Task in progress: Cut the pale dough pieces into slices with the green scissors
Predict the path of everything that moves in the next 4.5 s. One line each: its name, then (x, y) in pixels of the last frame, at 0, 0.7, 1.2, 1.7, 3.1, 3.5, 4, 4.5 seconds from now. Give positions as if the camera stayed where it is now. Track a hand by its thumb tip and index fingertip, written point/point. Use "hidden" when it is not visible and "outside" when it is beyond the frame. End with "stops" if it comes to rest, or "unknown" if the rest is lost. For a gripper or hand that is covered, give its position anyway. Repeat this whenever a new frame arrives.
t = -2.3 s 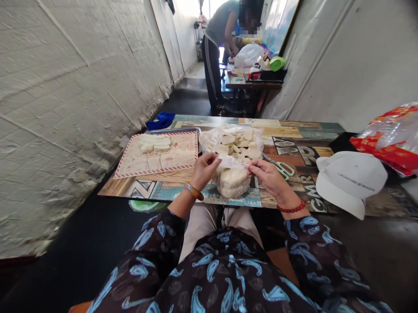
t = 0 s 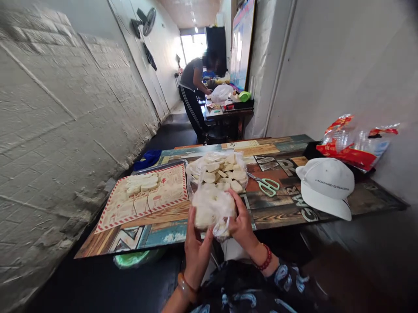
clear plastic bag of whole dough pieces: (214, 211) (261, 160) (263, 165) (264, 166) (263, 165) (262, 165) (265, 166) (270, 167)
left hand: (210, 226)/(194, 208) (257, 165)/(248, 153) (257, 163)/(260, 158) (246, 172)/(252, 162) (228, 198)/(229, 198) (221, 209)/(223, 211) (241, 200)/(244, 193) (250, 197)/(254, 186)
right hand: (223, 213)/(228, 189) (272, 156)/(271, 148) (272, 159)/(268, 155) (285, 167)/(280, 156) (273, 171)/(264, 165) (272, 179)/(262, 166) (276, 179)/(267, 171) (269, 169)/(270, 159)

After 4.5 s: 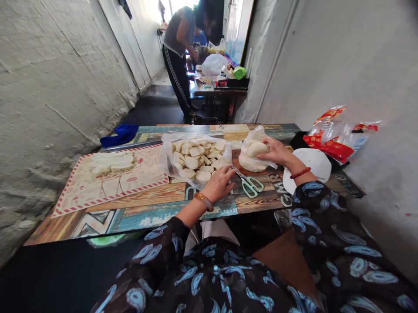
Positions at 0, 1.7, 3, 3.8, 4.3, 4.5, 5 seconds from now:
green-handled scissors: (248, 183) (255, 191) (234, 183) (225, 185) (225, 181) stops
pale oval dough piece: (258, 149) (189, 192) (202, 172) (195, 178) (197, 174) stops
left hand: (234, 184)/(239, 173) (186, 195)/(190, 181) (202, 173)/(201, 164) (196, 176)/(199, 169) (199, 172)/(201, 166) (198, 171)/(201, 166) (198, 166)/(201, 165)
right hand: (256, 157)/(258, 147) (260, 197)/(258, 188) (232, 196)/(227, 173) (223, 202)/(215, 175) (222, 198)/(215, 172) (221, 194)/(214, 173) (221, 185)/(216, 176)

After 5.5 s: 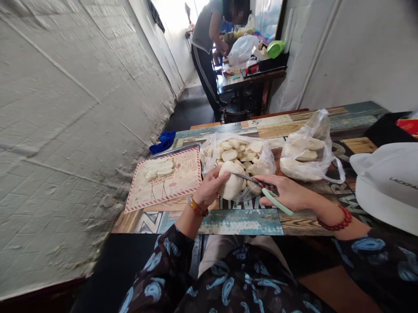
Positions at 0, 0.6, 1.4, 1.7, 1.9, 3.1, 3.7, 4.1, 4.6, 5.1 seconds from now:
green-handled scissors: (265, 189) (261, 184) (261, 184) (262, 184) (260, 183) (270, 182) (268, 192) (266, 190) (266, 189) (264, 187)
left hand: (231, 173)/(235, 170) (235, 173)/(237, 171) (236, 173)/(237, 173) (236, 174)/(238, 173) (235, 173)/(238, 170) (230, 176)/(231, 167) (232, 184)/(231, 171) (234, 183)/(233, 173) (235, 182)/(235, 172) (237, 180)/(236, 172)
right hand: (259, 201)/(251, 181) (255, 195)/(249, 180) (254, 193)/(249, 181) (256, 193)/(250, 183) (256, 196)/(249, 178) (264, 194)/(258, 175) (266, 210)/(255, 182) (262, 209)/(252, 182) (262, 208)/(251, 178) (260, 206)/(250, 182)

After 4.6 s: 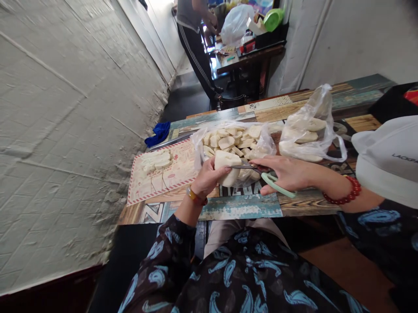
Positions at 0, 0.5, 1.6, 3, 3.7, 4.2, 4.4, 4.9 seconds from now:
green-handled scissors: (263, 174) (262, 172) (261, 171) (260, 173) (259, 170) (257, 168) (257, 166) (254, 164)
left hand: (232, 169)/(231, 159) (233, 167)/(232, 159) (228, 162)/(231, 160) (222, 161)/(226, 162) (228, 160)/(230, 159) (226, 158)/(232, 159) (225, 157)/(232, 159) (225, 154)/(230, 160)
right hand: (260, 193)/(248, 164) (257, 191)/(247, 168) (257, 184)/(250, 166) (252, 184)/(248, 169) (253, 183)/(247, 168) (250, 180)/(245, 165) (249, 179)/(244, 163) (247, 173)/(245, 169)

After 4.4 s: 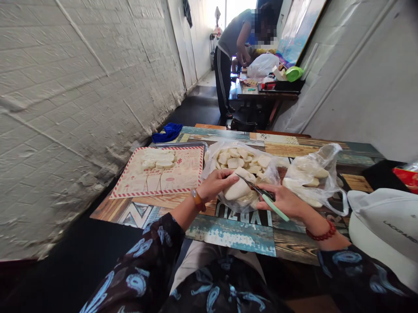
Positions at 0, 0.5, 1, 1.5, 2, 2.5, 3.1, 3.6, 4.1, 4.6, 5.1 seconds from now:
green-handled scissors: (264, 196) (261, 192) (264, 192) (263, 183) (274, 196) (273, 211) (272, 206) (278, 208) stops
pale oval dough piece: (239, 185) (236, 184) (235, 186) (233, 185) (228, 183) (232, 189) (235, 187) (244, 187) (244, 186) (247, 186) (248, 186)
left hand: (240, 178)/(243, 182) (240, 176)/(240, 182) (241, 180)/(238, 183) (237, 179)/(238, 174) (223, 171)/(227, 170) (236, 193)/(235, 181) (240, 190)/(239, 177) (248, 191)/(246, 180) (250, 189)/(248, 178) (253, 192)/(252, 180) (254, 189)/(252, 177)
right hand: (255, 206)/(250, 188) (254, 200)/(250, 194) (257, 200)/(251, 192) (254, 189)/(251, 184) (266, 207)/(263, 187) (268, 228)/(261, 200) (265, 225)/(260, 194) (270, 225)/(266, 201) (272, 220)/(267, 199) (273, 223)/(266, 203) (272, 214)/(268, 199)

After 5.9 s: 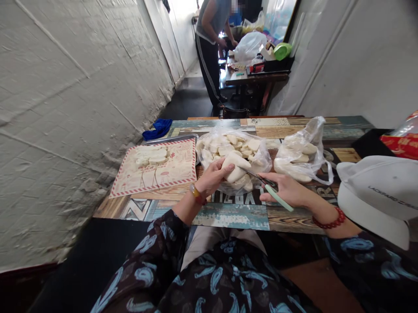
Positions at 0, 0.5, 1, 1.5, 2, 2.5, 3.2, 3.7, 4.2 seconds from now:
green-handled scissors: (267, 186) (265, 185) (265, 188) (263, 187) (262, 184) (262, 185) (258, 181) (264, 175) (244, 175)
pale oval dough piece: (235, 168) (235, 168) (236, 169) (238, 170) (234, 172) (236, 171) (230, 174) (222, 169) (215, 174)
left hand: (236, 166)/(240, 162) (239, 169)/(241, 165) (235, 164)/(236, 166) (238, 167)/(239, 168) (235, 166)/(237, 169) (236, 166)/(237, 169) (236, 168)/(236, 171) (223, 165)/(222, 157) (217, 171)/(218, 168)
right hand: (259, 197)/(255, 176) (257, 194)/(255, 178) (257, 195)/(255, 180) (255, 197)/(252, 177) (254, 191)/(252, 181) (254, 194)/(251, 179) (250, 188)/(249, 186) (257, 182)/(254, 174) (239, 184)/(247, 186)

